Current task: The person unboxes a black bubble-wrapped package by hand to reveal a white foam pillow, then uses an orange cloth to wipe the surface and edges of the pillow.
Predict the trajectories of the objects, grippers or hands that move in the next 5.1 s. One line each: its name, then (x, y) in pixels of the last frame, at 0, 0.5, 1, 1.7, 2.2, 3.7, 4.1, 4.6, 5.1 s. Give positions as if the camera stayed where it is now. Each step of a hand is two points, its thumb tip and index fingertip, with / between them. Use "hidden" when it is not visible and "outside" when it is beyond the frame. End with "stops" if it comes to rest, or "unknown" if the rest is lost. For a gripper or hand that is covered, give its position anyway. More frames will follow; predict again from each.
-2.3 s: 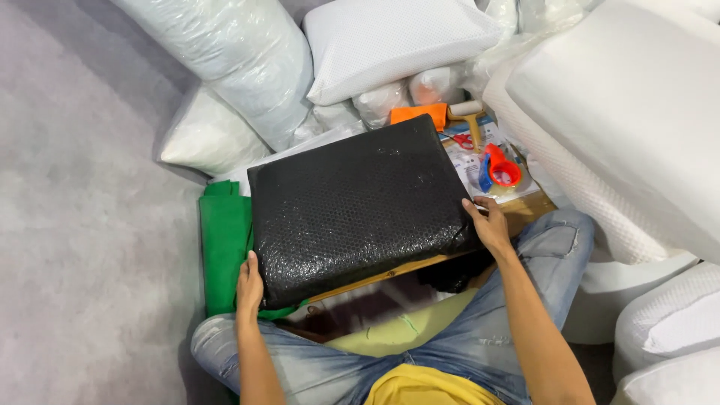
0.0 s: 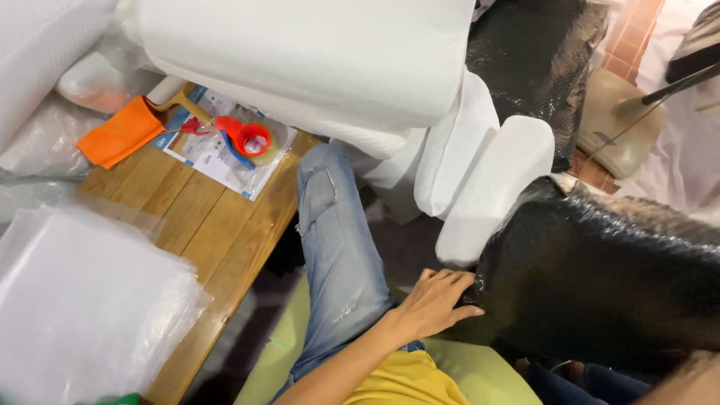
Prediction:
black plastic-wrapped package: (608, 287) (585, 304) (520, 302) hidden hidden hidden hidden hidden hidden
white contoured foam pillow: (315, 45) (315, 45) (315, 45) (315, 45) (315, 45) (300, 35) (304, 8) (140, 186) (86, 327)
left hand: (482, 310)/(473, 280) (474, 309)/(473, 276) (441, 294)/(447, 273) (126, 360)/(119, 346) (149, 330)/(124, 327) (158, 324)/(131, 320) (150, 322)/(127, 320) (26, 364)/(58, 345) outside

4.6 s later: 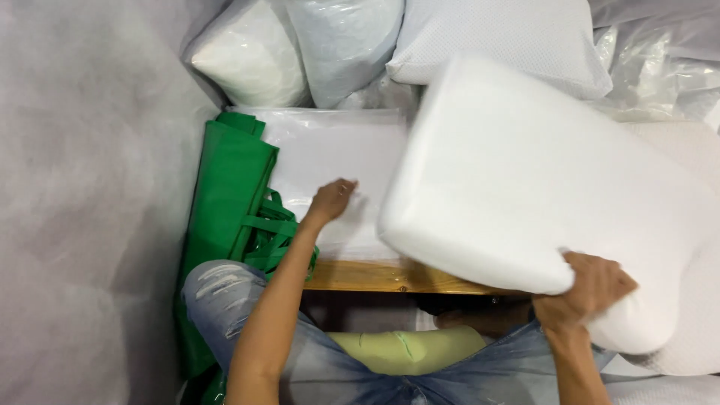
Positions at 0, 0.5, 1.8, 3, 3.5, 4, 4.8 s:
white contoured foam pillow: (540, 197) (379, 199) (398, 204) (392, 206) stops
orange cloth: (480, 136) (480, 136) (480, 136) (480, 136) (481, 136) (473, 132) (406, 211)
left hand: (350, 181)/(352, 187) (300, 171)/(272, 161) (367, 191)/(351, 163) (370, 199)/(355, 168) (368, 198)/(356, 167) (367, 198)/(355, 167) (380, 178)/(386, 179)
right hand: (563, 258)/(563, 257) (387, 249)/(386, 247) (426, 225)/(429, 200) (428, 143)/(435, 149) (466, 148)/(478, 129) (484, 133)/(483, 126) (451, 192)/(439, 181)

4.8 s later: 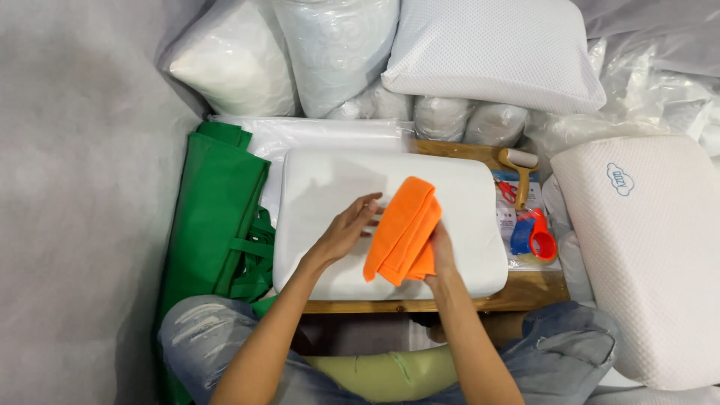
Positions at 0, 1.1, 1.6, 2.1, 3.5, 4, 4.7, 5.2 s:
orange cloth: (404, 231) (371, 198) (316, 164) (478, 170) (370, 189) (506, 175) (371, 212) (509, 208)
left hand: (379, 201)/(383, 198) (318, 179)/(322, 189) (306, 202)/(286, 176) (310, 200)/(287, 176) (329, 221)/(301, 196) (322, 216)/(301, 198) (290, 212)/(291, 187) (296, 214)/(295, 189)
right hand: (452, 211)/(438, 198) (376, 202)/(382, 189) (309, 182)/(301, 156) (476, 180)/(482, 164) (362, 207)/(350, 186) (500, 191)/(504, 178) (370, 230)/(356, 205) (500, 230)/(508, 212)

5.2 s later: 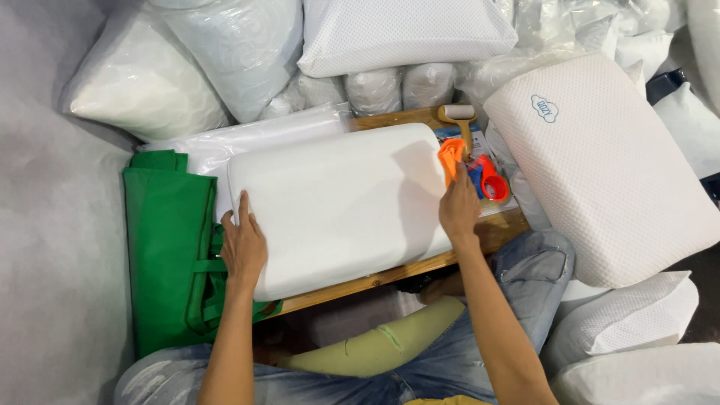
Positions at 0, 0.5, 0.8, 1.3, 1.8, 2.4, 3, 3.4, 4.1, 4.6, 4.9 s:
white contoured foam pillow: (343, 210) (343, 210) (343, 210) (343, 210) (343, 210) (343, 210) (346, 205) (325, 203) (309, 221) stops
orange cloth: (452, 160) (302, 244) (380, 214) (461, 203) (266, 266) (313, 272) (494, 228) (456, 228) (464, 201) (398, 156) (408, 208)
left hand: (249, 218)/(243, 194) (271, 239)/(263, 210) (256, 237)/(262, 211) (244, 224)/(240, 227) (230, 217)/(245, 230) (274, 222)/(278, 220) (264, 229)/(260, 224) (245, 232)/(230, 236) (393, 223)/(374, 202) (401, 219)/(376, 202) (399, 218)/(375, 202)
right hand: (450, 183)/(454, 164) (288, 266)/(281, 249) (373, 230)/(366, 213) (455, 229)/(463, 214) (274, 288)/(261, 275) (311, 282)/(301, 277) (496, 235)/(497, 232) (464, 220)/(461, 229) (479, 207)/(478, 192) (408, 170)/(404, 157) (423, 215)/(414, 204)

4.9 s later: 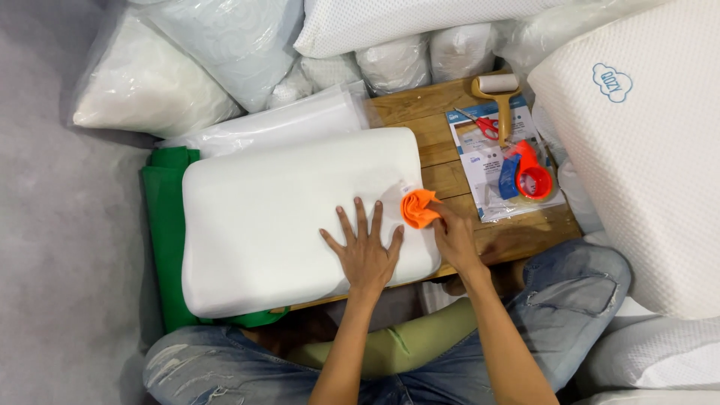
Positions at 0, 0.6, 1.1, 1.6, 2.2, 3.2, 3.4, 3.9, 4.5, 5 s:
white contoured foam pillow: (308, 222) (308, 222) (307, 217) (314, 211) (363, 239) stops
orange cloth: (420, 208) (479, 237) (436, 231) (491, 285) (532, 258) (385, 133) (389, 148) (452, 318) (379, 117) (434, 256)
left hand: (400, 226)/(378, 204) (352, 282)/(362, 294) (335, 273)/(326, 274) (280, 275)/(279, 246) (292, 248)/(292, 237) (371, 179)/(367, 159) (370, 177)/(365, 160) (367, 175)/(364, 152) stops
right hand: (436, 217)/(427, 203) (488, 238)/(492, 239) (441, 217)/(450, 225) (502, 263)/(483, 258) (536, 266)/(541, 239) (394, 143)/(384, 123) (401, 163)/(387, 149) (474, 312)/(448, 303) (400, 134)/(390, 117) (452, 264)/(440, 251)

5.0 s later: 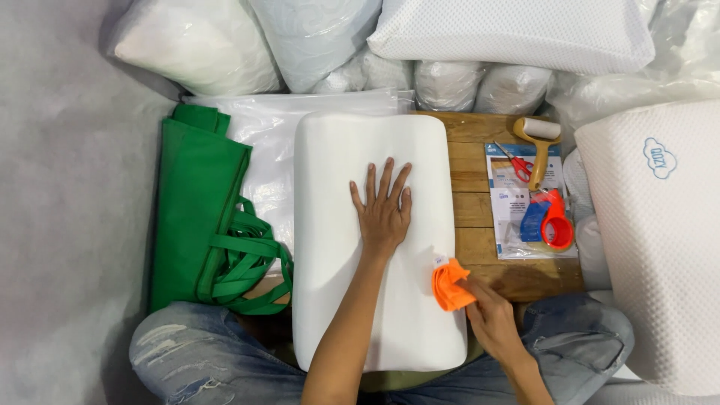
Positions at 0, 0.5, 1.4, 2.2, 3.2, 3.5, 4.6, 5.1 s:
white contoured foam pillow: (378, 241) (378, 241) (362, 226) (345, 233) (348, 235) (348, 235) (348, 235) (353, 240)
orange cloth: (452, 286) (500, 294) (401, 359) (524, 230) (480, 311) (498, 170) (518, 283) (474, 253)
left hand: (407, 192)/(407, 165) (358, 210)/(346, 190) (385, 163)/(361, 142) (432, 207)/(424, 183) (435, 214)/(427, 183) (438, 216)/(428, 186) (288, 194)/(277, 180) (246, 242)/(230, 227)
right hand: (469, 299)/(459, 283) (509, 296)/(506, 289) (380, 363)/(383, 332) (523, 236)/(537, 216) (502, 320)/(484, 293) (503, 193)/(509, 173) (518, 292)/(525, 281) (484, 247)/(473, 241)

